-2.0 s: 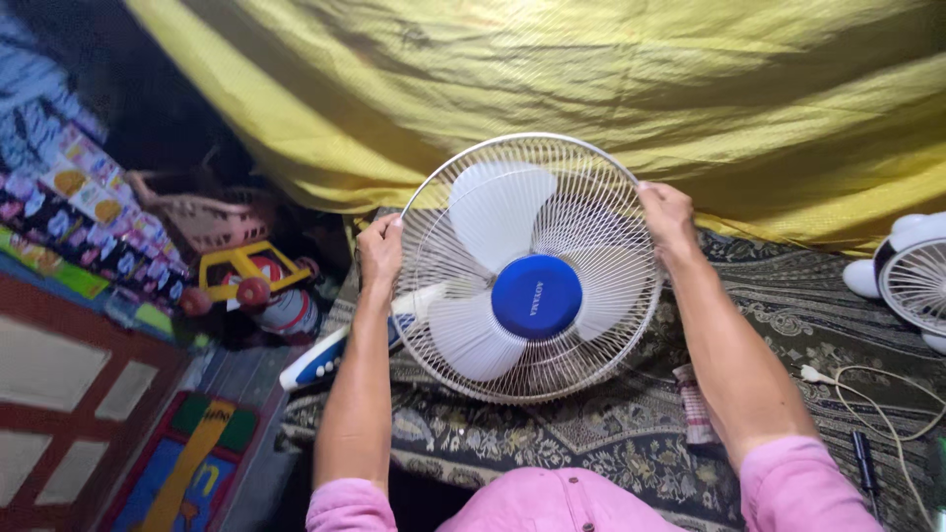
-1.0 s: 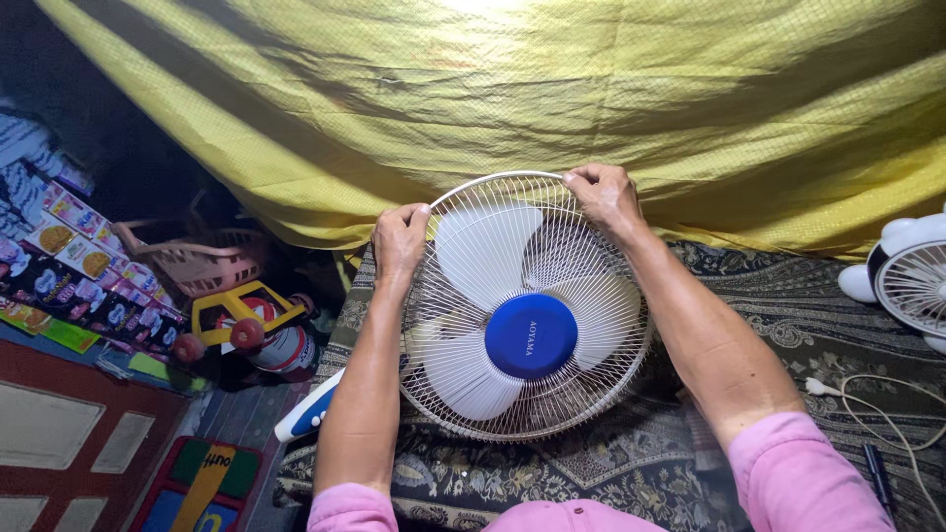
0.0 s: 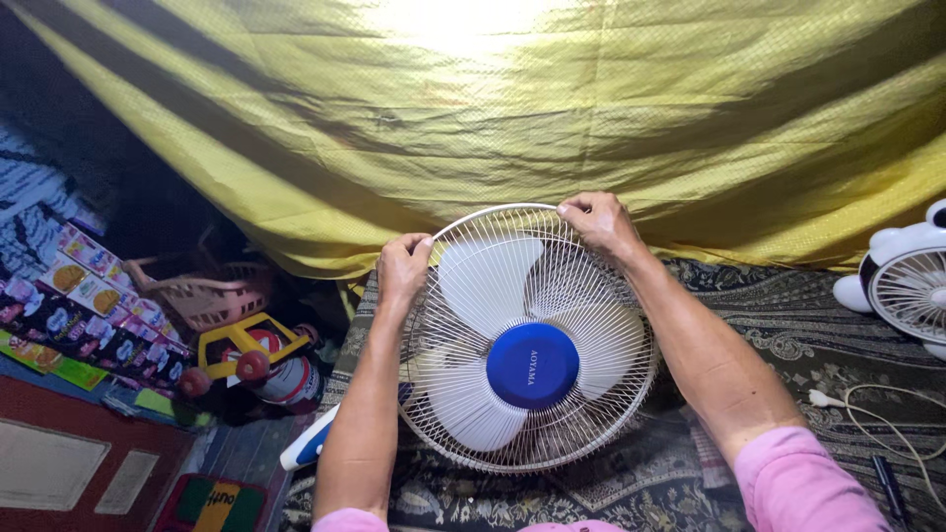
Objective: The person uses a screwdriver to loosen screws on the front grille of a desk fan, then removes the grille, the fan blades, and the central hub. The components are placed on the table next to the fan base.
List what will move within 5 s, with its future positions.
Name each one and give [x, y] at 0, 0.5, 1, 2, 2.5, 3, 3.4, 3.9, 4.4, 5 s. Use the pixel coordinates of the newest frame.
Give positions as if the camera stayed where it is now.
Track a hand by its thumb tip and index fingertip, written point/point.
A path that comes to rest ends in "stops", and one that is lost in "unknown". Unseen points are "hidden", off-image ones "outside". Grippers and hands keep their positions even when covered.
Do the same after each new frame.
left hand: [427, 240]/[429, 239] [433, 234]/[433, 233] [445, 258]/[417, 244] [410, 256]/[406, 270] [395, 266]/[398, 270] [400, 271]/[401, 268] [398, 270]/[403, 267] [439, 277]/[410, 259] [439, 277]/[412, 258] [409, 257]/[409, 261]
right hand: [563, 212]/[565, 214] [569, 204]/[569, 210] [549, 231]/[576, 209] [589, 210]/[591, 233] [596, 218]/[596, 225] [599, 219]/[599, 227] [605, 227]/[602, 237] [606, 224]/[604, 229] stops

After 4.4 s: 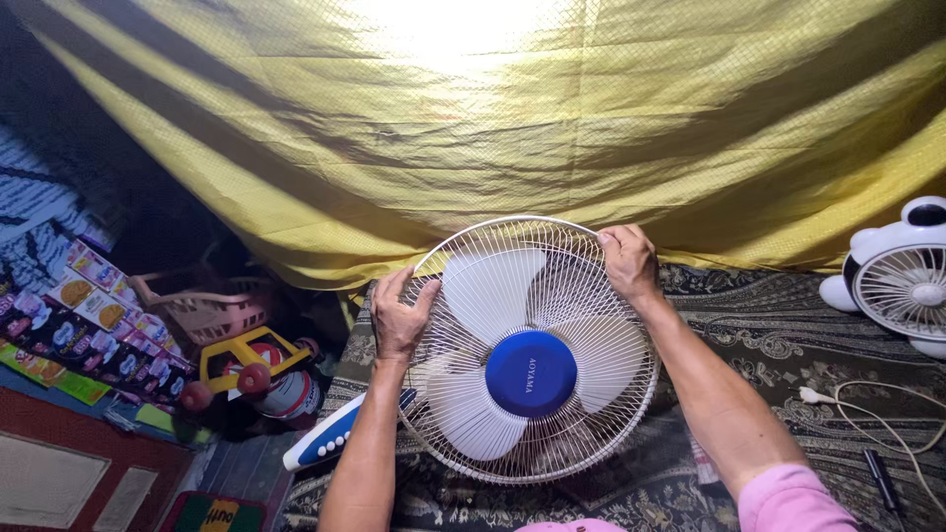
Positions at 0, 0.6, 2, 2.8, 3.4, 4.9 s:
white wire front grille with blue center badge: [531, 371] [527, 372] [525, 358] [525, 371] [537, 390] outside
left hand: [439, 286]/[412, 268] [410, 268]/[410, 272] [412, 322]/[383, 313] [391, 333]/[390, 329] [389, 338]/[402, 335] [777, 294]/[777, 315]
right hand: [601, 223]/[598, 233] [601, 227]/[598, 231] [622, 286]/[644, 268] [651, 296]/[644, 291] [664, 307]/[657, 309] outside

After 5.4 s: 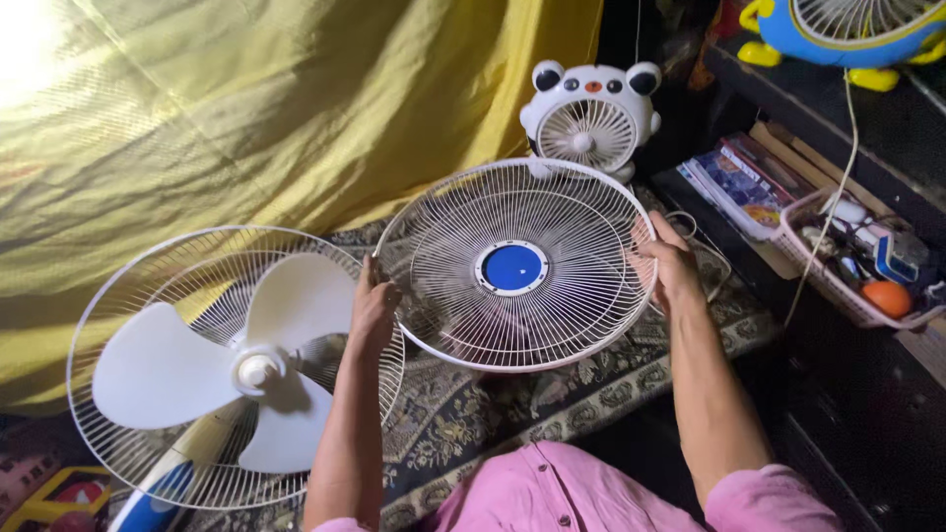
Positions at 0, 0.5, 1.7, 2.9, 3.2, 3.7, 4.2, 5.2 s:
white wire front grille with blue center badge: [513, 267] [516, 283] [505, 309] stops
white blade locking cap: [256, 372] [256, 372] [256, 372] [256, 372] [279, 388] [287, 391] stops
left hand: [394, 286]/[367, 254] [415, 308]/[394, 281] [437, 350]/[433, 337] [251, 428]/[236, 410] [251, 424]/[231, 405] [251, 423]/[228, 406] [256, 426]/[231, 404] [275, 428]/[235, 403]
right hand: [641, 241]/[646, 203] [628, 265]/[634, 227] [489, 335]/[484, 326] [264, 418]/[266, 387] [256, 418]/[252, 386] [263, 422]/[253, 395] stops

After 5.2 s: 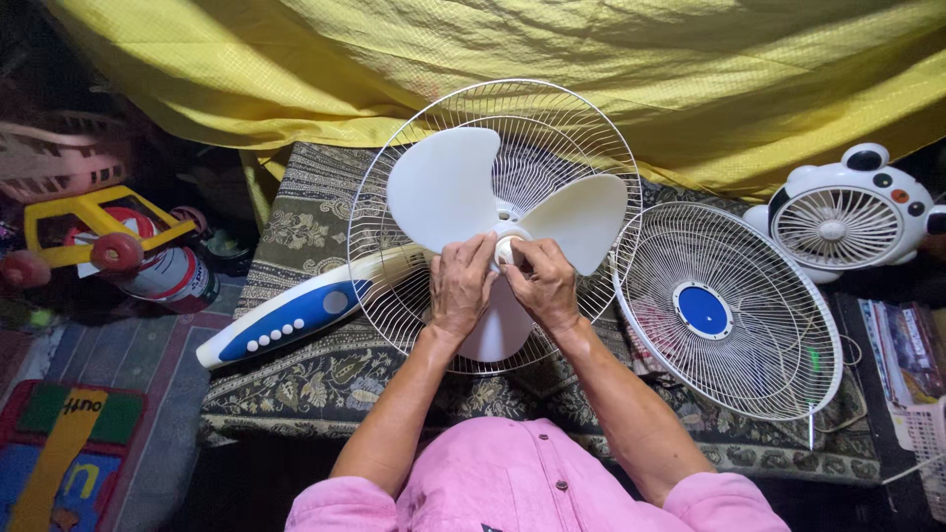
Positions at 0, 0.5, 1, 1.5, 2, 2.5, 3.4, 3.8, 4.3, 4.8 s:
right hand: [507, 264]/[515, 243] [498, 260]/[520, 255] [515, 263]/[521, 252] [524, 268]/[520, 248] [529, 271]/[522, 247] [535, 271]/[524, 255] stops

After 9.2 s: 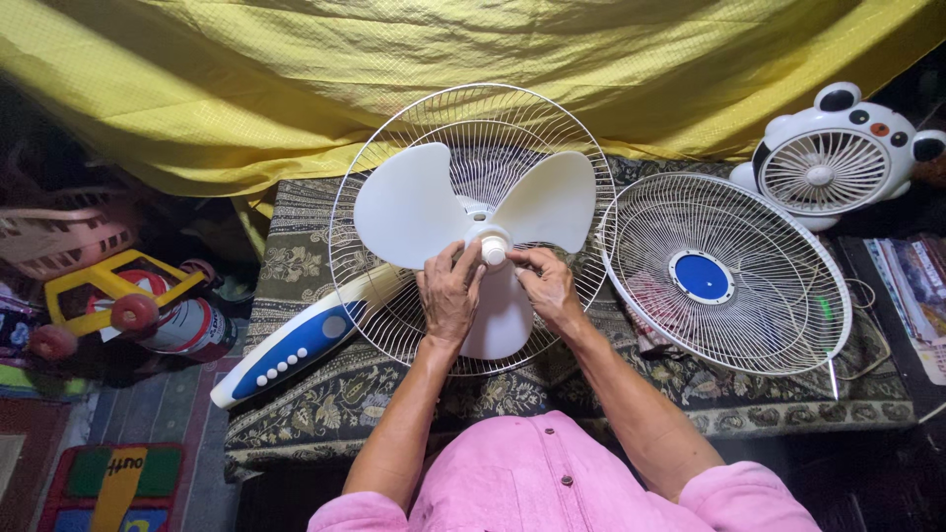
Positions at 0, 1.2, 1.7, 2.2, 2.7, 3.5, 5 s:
white blade locking cap: [494, 250] [495, 250] [495, 251] [494, 248] [497, 250] [498, 249] [690, 287]
left hand: [484, 272]/[478, 243] [485, 273]/[478, 242] [485, 273]/[478, 242] [485, 277]/[479, 241] [492, 273]/[488, 244] [494, 273]/[488, 239] [697, 299]/[695, 273]
right hand: [520, 272]/[507, 256] [522, 272]/[509, 254] [521, 266]/[514, 251] [518, 262]/[514, 246] [516, 263]/[509, 246] [514, 268]/[510, 248] [693, 302]/[685, 288]

